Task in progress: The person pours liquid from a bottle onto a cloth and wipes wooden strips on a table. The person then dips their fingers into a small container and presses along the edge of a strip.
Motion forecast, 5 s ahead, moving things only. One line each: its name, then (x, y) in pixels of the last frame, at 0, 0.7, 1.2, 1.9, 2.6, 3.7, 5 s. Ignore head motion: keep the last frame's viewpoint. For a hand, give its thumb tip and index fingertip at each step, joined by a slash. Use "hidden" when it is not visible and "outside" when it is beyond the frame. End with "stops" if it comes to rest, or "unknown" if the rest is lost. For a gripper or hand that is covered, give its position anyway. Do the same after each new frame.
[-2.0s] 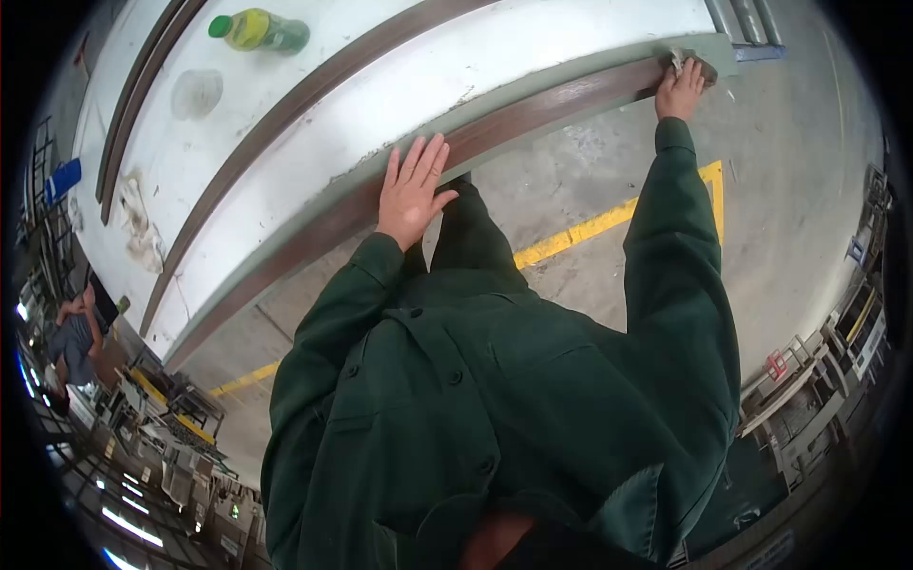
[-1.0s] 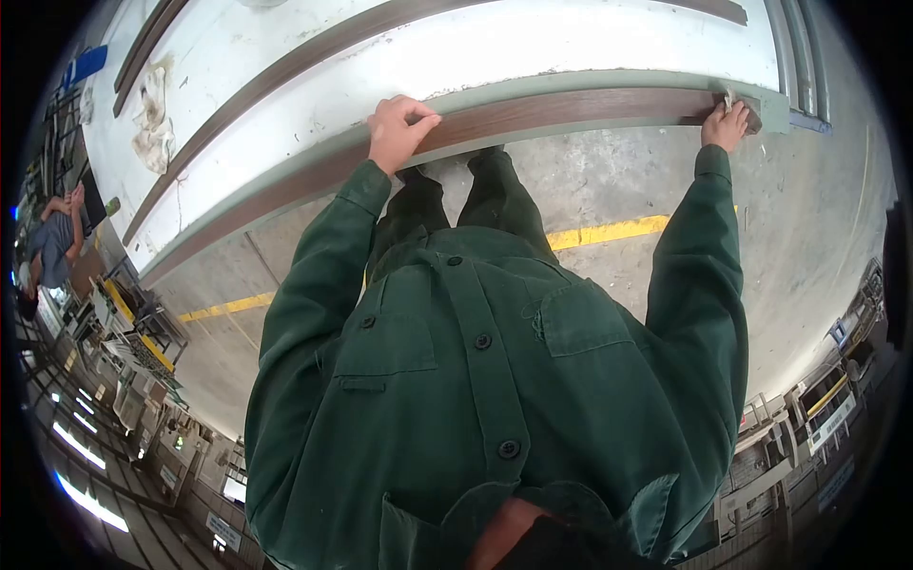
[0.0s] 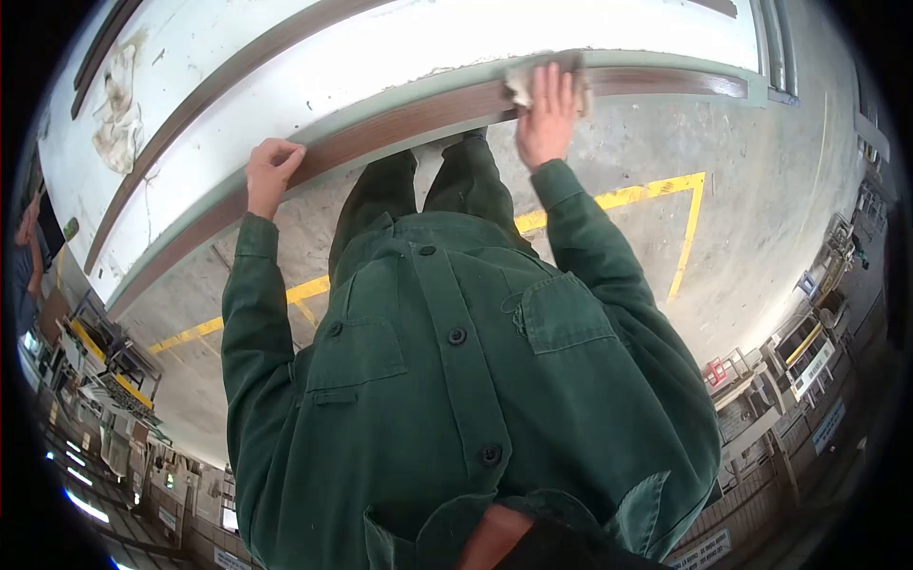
stained beige wiping cloth: (545, 83) (354, 109) (524, 62) (592, 37) hidden (683, 80) (604, 82)
green plastic bottle with yellow label: outside outside outside (508, 0) outside outside outside
left hand: (300, 151)/(296, 151) (285, 106)/(303, 98) outside (507, 25)/outside (450, 21)/outside outside (396, 109)/(388, 107)
right hand: (524, 106)/(539, 68) (393, 90)/(367, 83) (545, 62)/(531, 39) (630, 37)/(600, 17) unknown

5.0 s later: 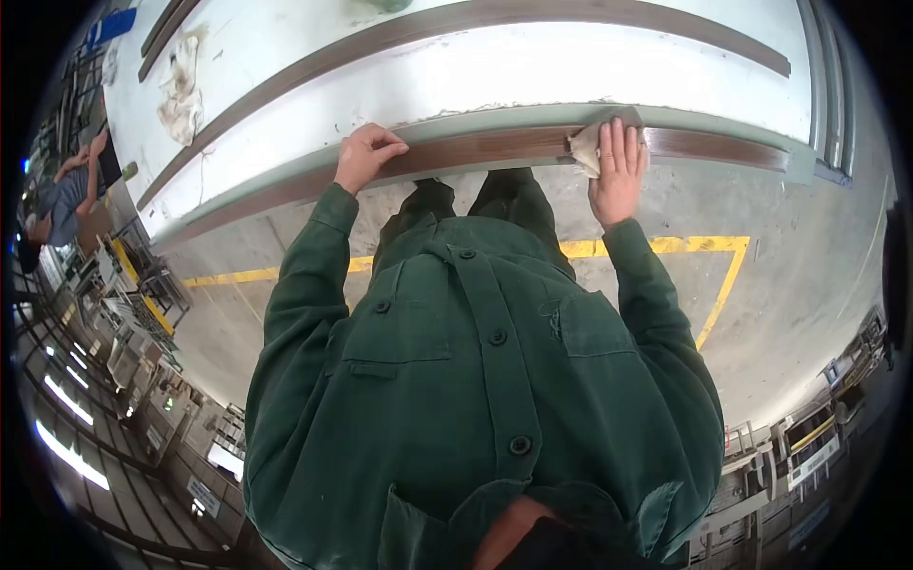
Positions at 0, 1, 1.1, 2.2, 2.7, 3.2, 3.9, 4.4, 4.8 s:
stained beige wiping cloth: (605, 141) (238, 210) (243, 210) (748, 174) (432, 144) (260, 200) (191, 229) (167, 244) (155, 250)
left hand: (402, 149)/(397, 145) (289, 279)/(285, 275) (289, 278)/(286, 274) (501, 188)/(493, 150) (320, 186)/(290, 177) (223, 210)/(208, 214) (184, 228)/(172, 236) (161, 243)/(154, 249) (156, 259)/(155, 257)
right hand: (604, 165)/(606, 127) (246, 219)/(227, 211) (251, 222)/(232, 216) (733, 182)/(736, 167) (452, 157)/(414, 137) (277, 204)/(248, 200) (201, 234)/(191, 235) (174, 248)/(167, 247) (163, 253)/(156, 253)

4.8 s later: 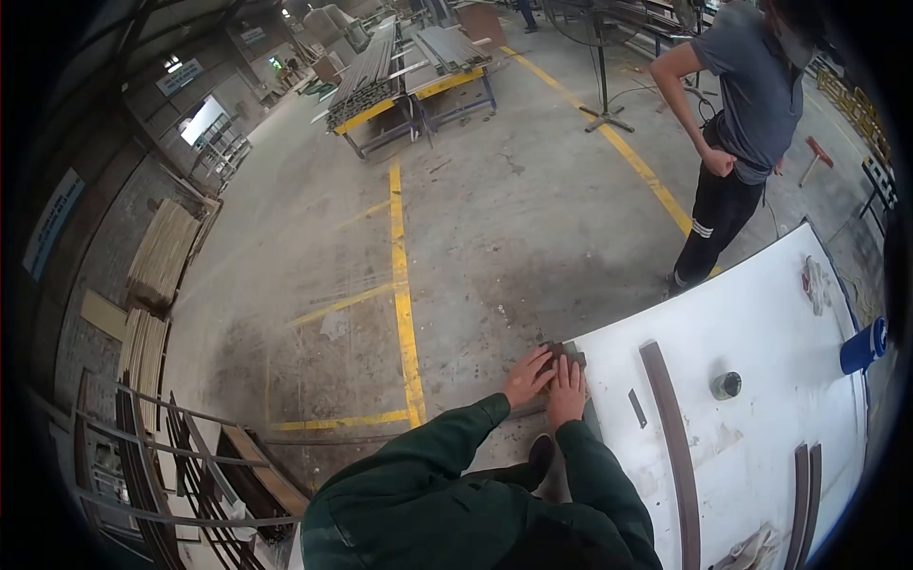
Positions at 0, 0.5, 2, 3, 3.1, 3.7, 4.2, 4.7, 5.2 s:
stained beige wiping cloth: (565, 359) (571, 400) (592, 504) (576, 423) (583, 452) (608, 557) (421, 526) (343, 452) (297, 394)
left hand: (552, 373)/(550, 353) (514, 413)/(511, 406) (570, 441)/(563, 449) (524, 446)/(524, 454) (535, 456)/(534, 462) (516, 511)/(513, 515) (353, 527)/(360, 528) (320, 535)/(326, 535) (284, 490)/(288, 491)
right hand: (554, 387)/(558, 362) (554, 418)/(551, 399) (579, 520)/(575, 503) (566, 441)/(557, 425) (573, 473)/(564, 457) outside/(593, 561) (423, 522)/(423, 513) (454, 467)/(454, 460) (292, 389)/(298, 386)

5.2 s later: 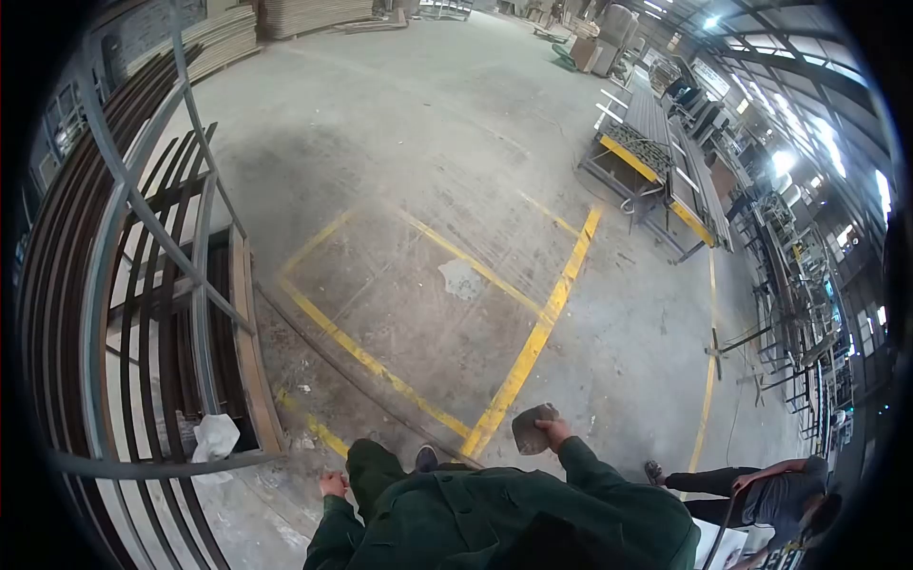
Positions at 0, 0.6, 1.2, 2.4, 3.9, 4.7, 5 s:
stained beige wiping cloth: (534, 429) (440, 376) (410, 359) outside outside outside outside
left hand: (338, 469)/(339, 470) (258, 364)/(264, 372) (265, 343)/(268, 351) (496, 448)/(489, 452) (672, 562)/(680, 551) (671, 552)/(681, 538) (663, 566)/(673, 551)
right hand: (536, 421)/(536, 417) (437, 372)/(448, 372) (414, 351)/(418, 354) outside outside outside outside

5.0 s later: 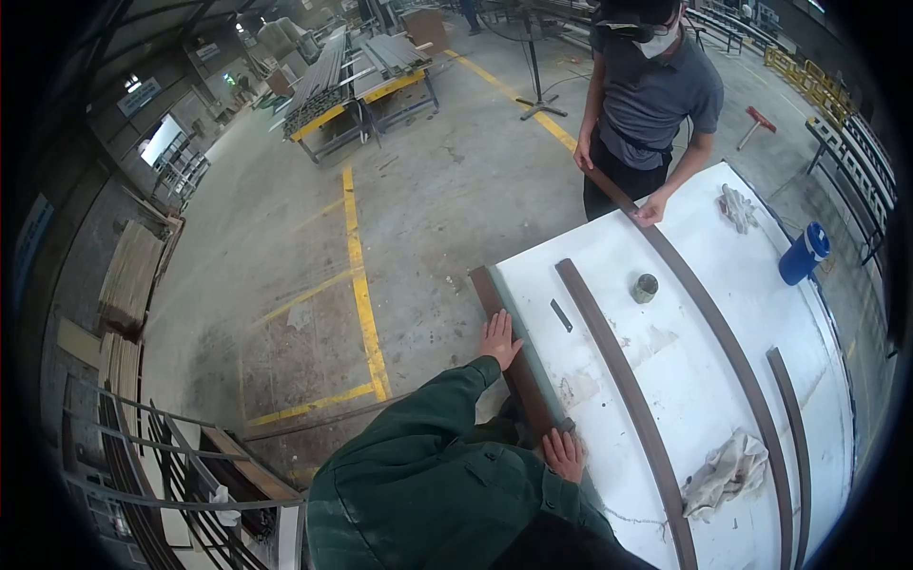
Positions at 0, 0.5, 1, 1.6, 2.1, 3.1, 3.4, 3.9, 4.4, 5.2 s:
stained beige wiping cloth: (561, 437) (569, 445) (564, 452) (560, 450) (527, 354) (583, 480) (596, 515) (565, 449) (488, 290) (629, 423)
left hand: (520, 341)/(507, 315) (521, 331)/(503, 303) (532, 357)/(518, 327) (521, 339)/(503, 296) (485, 304)/(472, 282) (540, 388)/(538, 384) (520, 355)/(519, 349) (484, 287)/(465, 263) (427, 365)/(426, 365) (622, 419)/(630, 417)
right hand: (538, 465)/(546, 438) (543, 474)/(552, 447) (548, 473)/(556, 449) (545, 467)/(554, 441) (509, 363)/(511, 334) (562, 496)/(578, 471) (583, 526)/(595, 504) (552, 464)/(549, 436) (472, 298)/(465, 275) (642, 431)/(648, 413)

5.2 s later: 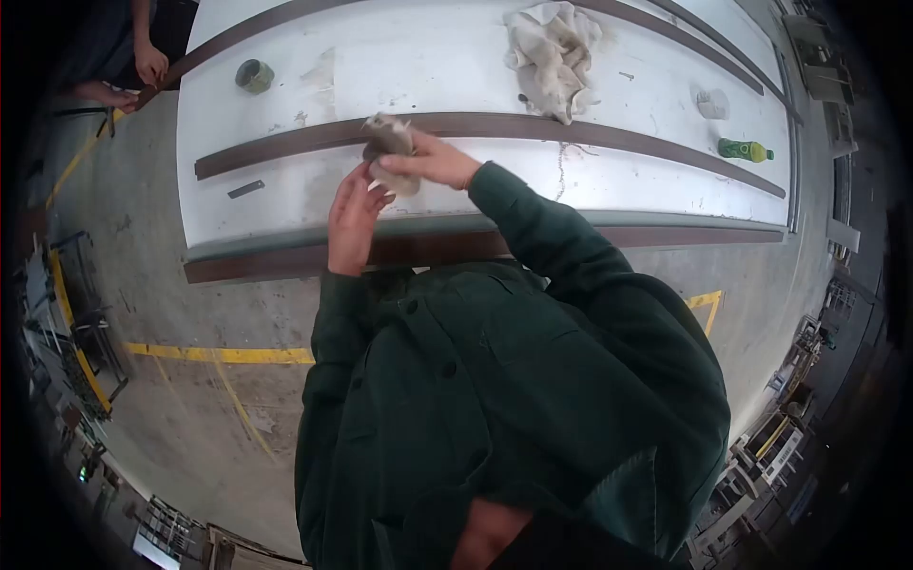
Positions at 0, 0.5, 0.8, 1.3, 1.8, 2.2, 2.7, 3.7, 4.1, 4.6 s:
stained beige wiping cloth: (391, 151) (457, 86) (457, 86) (457, 86) (457, 86) (457, 86) (457, 86) hidden hidden hidden
green plastic bottle with yellow label: (743, 150) (743, 150) (743, 150) (743, 150) (743, 150) (735, 151) (677, 114) (255, 70) (246, 59) (242, 57)
small metal blade piece: (522, 98) (525, 92) (511, 105) (484, 111) (454, 119) (433, 126) (344, 166) (221, 249) stops
left hand: (359, 179)/(369, 161) (398, 184)/(394, 163) (392, 187)/(387, 159) (468, 174)/(470, 157) (463, 135)/(460, 134) (439, 123)/(434, 124) unknown
right hand: (387, 158)/(377, 133) (528, 99)/(532, 97) (516, 111)/(515, 112) (482, 168)/(472, 173) (713, 153)/(718, 140) (721, 131)/(730, 124) unknown

